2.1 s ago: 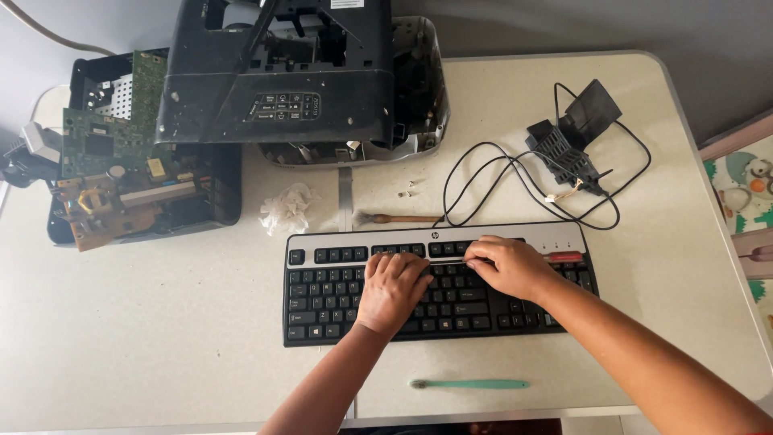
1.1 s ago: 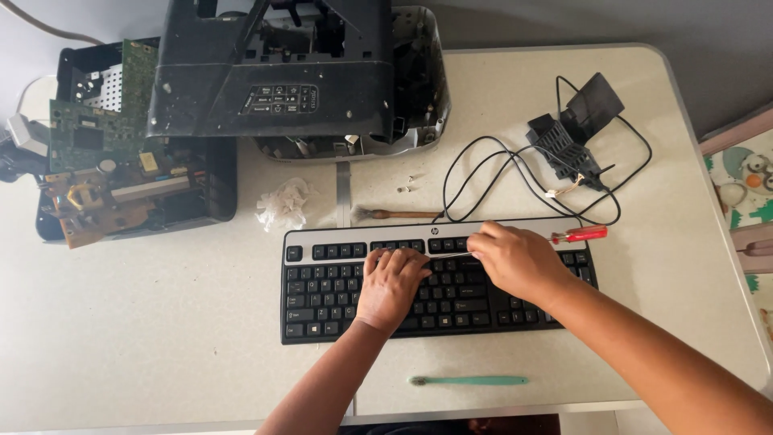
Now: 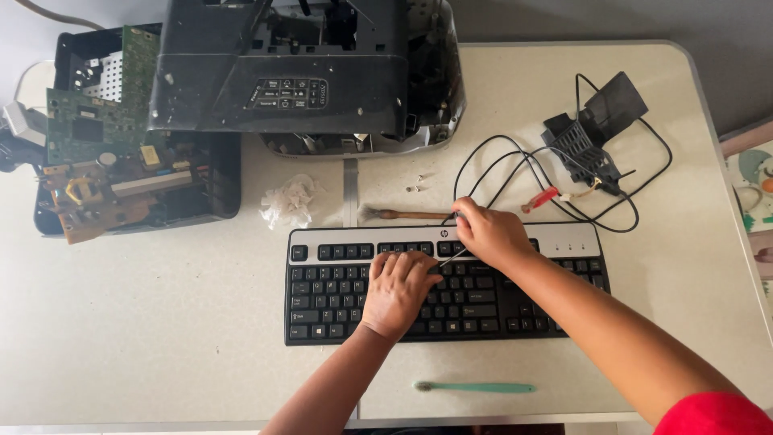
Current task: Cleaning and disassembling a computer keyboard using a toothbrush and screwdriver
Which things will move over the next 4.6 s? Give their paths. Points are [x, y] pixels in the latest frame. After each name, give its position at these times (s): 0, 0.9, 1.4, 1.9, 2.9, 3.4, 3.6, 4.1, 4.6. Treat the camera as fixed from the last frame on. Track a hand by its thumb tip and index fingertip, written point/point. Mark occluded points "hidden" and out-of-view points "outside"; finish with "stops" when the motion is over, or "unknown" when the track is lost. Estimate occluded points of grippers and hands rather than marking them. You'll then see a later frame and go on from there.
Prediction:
red-handled screwdriver: [498, 230] [540, 381] [540, 307] [527, 280] [534, 309] [526, 287] [543, 286] [507, 274] [543, 276]
left hand: [443, 277]/[433, 261] [251, 312]/[241, 297] [440, 288]/[437, 268] [446, 282]/[444, 266] [448, 283]/[450, 265] [447, 281]/[449, 266] [447, 280]/[448, 266] [445, 277]/[442, 267] [448, 281]/[449, 269]
right hand: [460, 222]/[460, 210] [529, 374]/[512, 346] [497, 295]/[487, 295] [482, 279]/[475, 285] [492, 294]/[487, 288] [474, 281]/[475, 282] [496, 280]/[490, 283] [463, 272]/[465, 277] [491, 275]/[487, 282]

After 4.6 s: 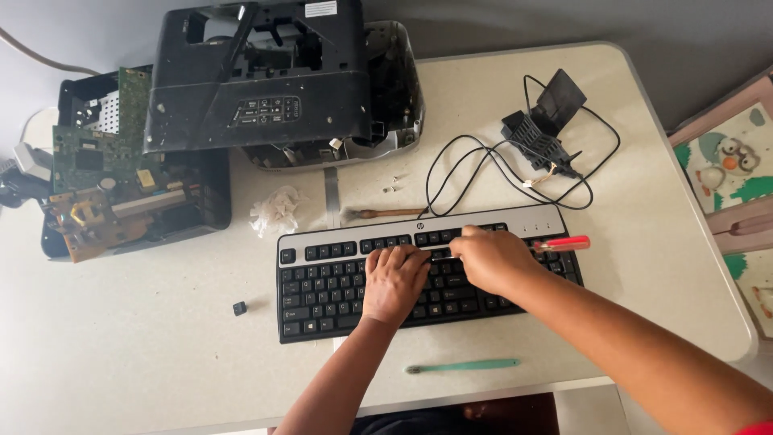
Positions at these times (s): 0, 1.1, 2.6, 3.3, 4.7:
red-handled screwdriver: [511, 250] [497, 292] [504, 349] [502, 319] [497, 252]
left hand: [428, 266]/[427, 255] [425, 265]/[425, 248] [439, 303]/[435, 279] [437, 303]/[437, 279] [420, 270]/[426, 256]
right hand: [465, 255]/[462, 262] [460, 276]/[455, 269] [509, 374]/[499, 340] [507, 339]/[494, 310] [485, 253]/[491, 265]

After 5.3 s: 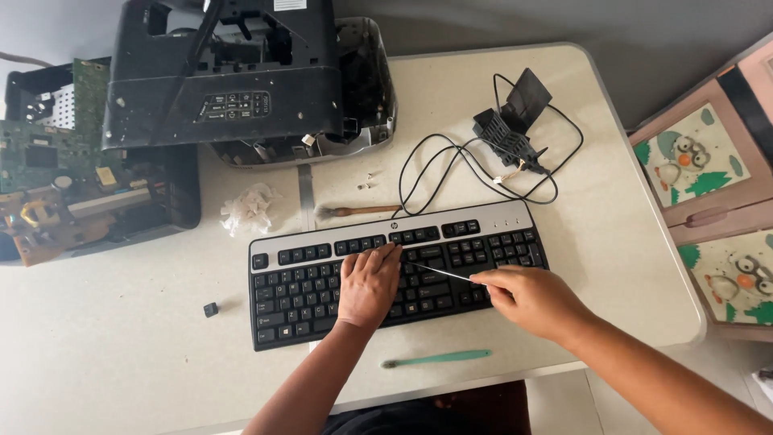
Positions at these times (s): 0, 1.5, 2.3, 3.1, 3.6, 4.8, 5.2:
red-handled screwdriver: [489, 284] [469, 307] [480, 304] stops
black keycap: hidden hidden [239, 285] [207, 316] [205, 324] hidden [177, 318]
left hand: [397, 264]/[400, 247] [405, 265]/[400, 249] [250, 293]/[238, 278] [212, 323]/[205, 313] [215, 332]/[204, 328] [227, 304]/[213, 282] [401, 288]/[402, 265]
right hand: [494, 291]/[479, 279] [481, 320]/[467, 298] [488, 318]/[480, 299] [489, 317]/[482, 298] [489, 315]/[483, 298] [487, 316]/[480, 299] [483, 318]/[478, 299]

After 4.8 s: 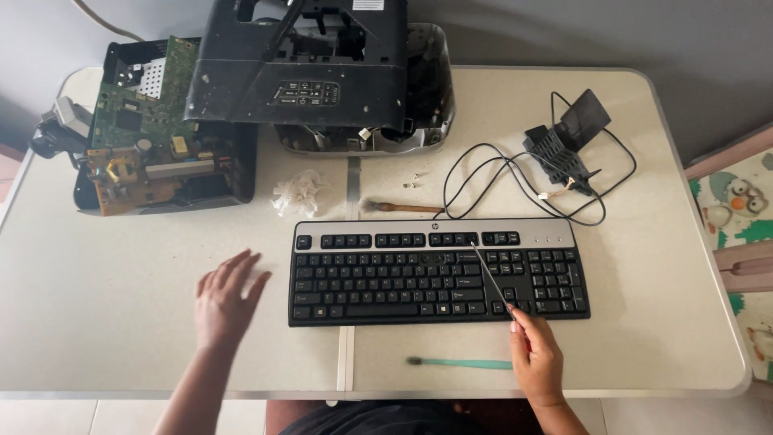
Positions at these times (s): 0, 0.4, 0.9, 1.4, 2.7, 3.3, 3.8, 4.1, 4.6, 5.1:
red-handled screwdriver: [512, 313] [511, 316] [528, 303] [524, 284] [525, 311] [500, 311] [517, 311] [516, 311] [515, 317] [548, 309]
black keycap: hidden hidden hidden hidden hidden hidden [290, 253] [261, 283] stops
left hand: [267, 278]/[257, 255] [435, 286]/[439, 263] [442, 266]/[447, 248] [441, 266]/[447, 251] [448, 266]/[447, 250] [450, 254]/[447, 243] [293, 262]/[287, 247] [262, 289]/[255, 278] [280, 282]/[274, 263] [458, 265]/[458, 249]
right hand: [517, 327]/[511, 309] [513, 328]/[510, 308] [544, 321]/[523, 295] [516, 292]/[504, 290] [534, 320]/[510, 301] [508, 330]/[499, 306] [521, 329]/[514, 307] [520, 328]/[513, 306] [519, 330]/[513, 309] [562, 325]/[542, 301]

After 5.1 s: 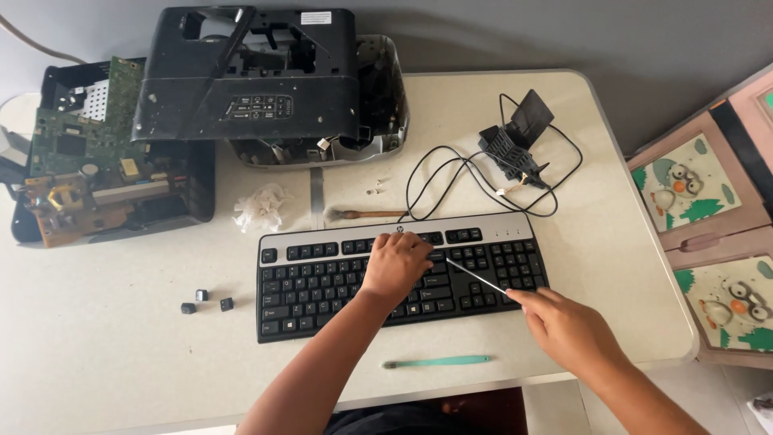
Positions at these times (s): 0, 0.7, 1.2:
red-handled screwdriver: [516, 298] [503, 248] [503, 293]
right hand: [530, 312]/[510, 292] [496, 256]/[499, 263] [525, 315]/[493, 285]

